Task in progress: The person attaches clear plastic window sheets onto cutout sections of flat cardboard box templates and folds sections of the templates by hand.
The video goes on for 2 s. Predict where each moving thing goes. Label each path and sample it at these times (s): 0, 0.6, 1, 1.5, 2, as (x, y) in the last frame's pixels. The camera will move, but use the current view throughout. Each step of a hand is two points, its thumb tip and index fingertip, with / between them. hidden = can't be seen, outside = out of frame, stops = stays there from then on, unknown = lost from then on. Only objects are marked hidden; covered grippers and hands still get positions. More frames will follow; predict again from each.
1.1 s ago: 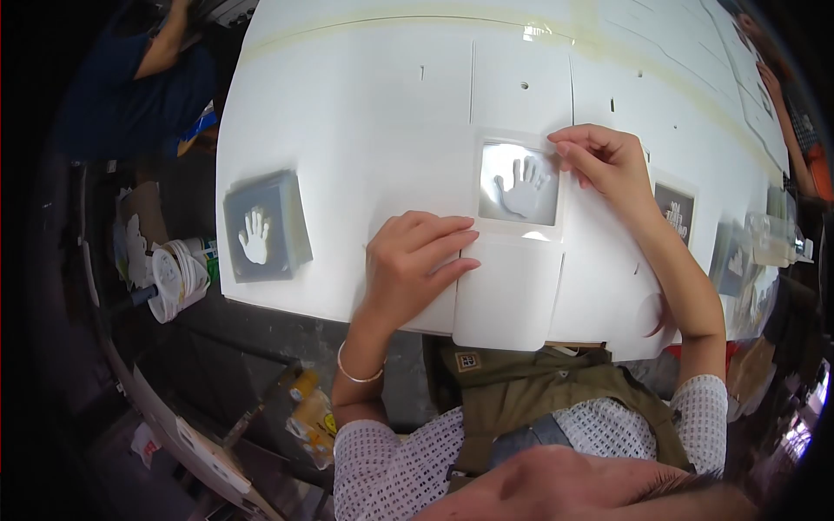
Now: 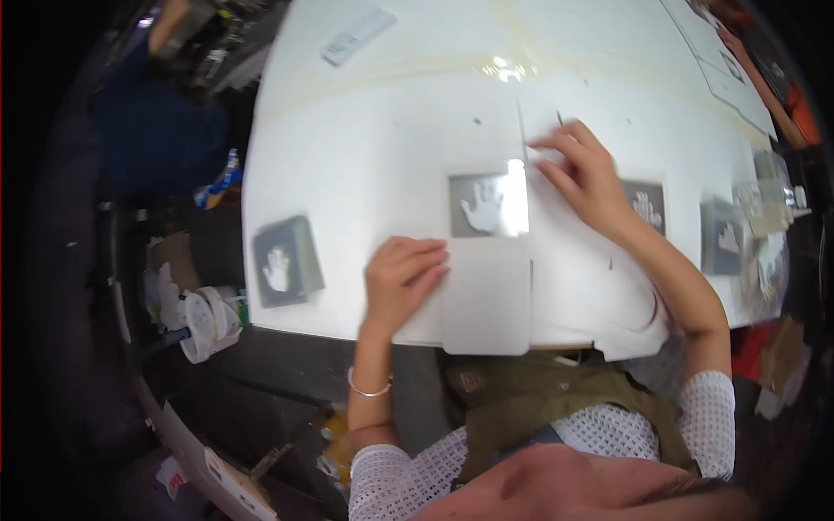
white cardboard box template: (560, 228) (560, 228) (560, 228) (560, 228) (583, 205)
left hand: (442, 266)/(443, 253) (373, 239)/(392, 237) (373, 189)/(386, 176) (514, 16)/(508, 25) (584, 19)/(573, 27)
right hand: (552, 165)/(543, 148) (694, 171)/(687, 164) (696, 178)/(690, 168) (703, 185)/(701, 174) (722, 208)/(723, 198)

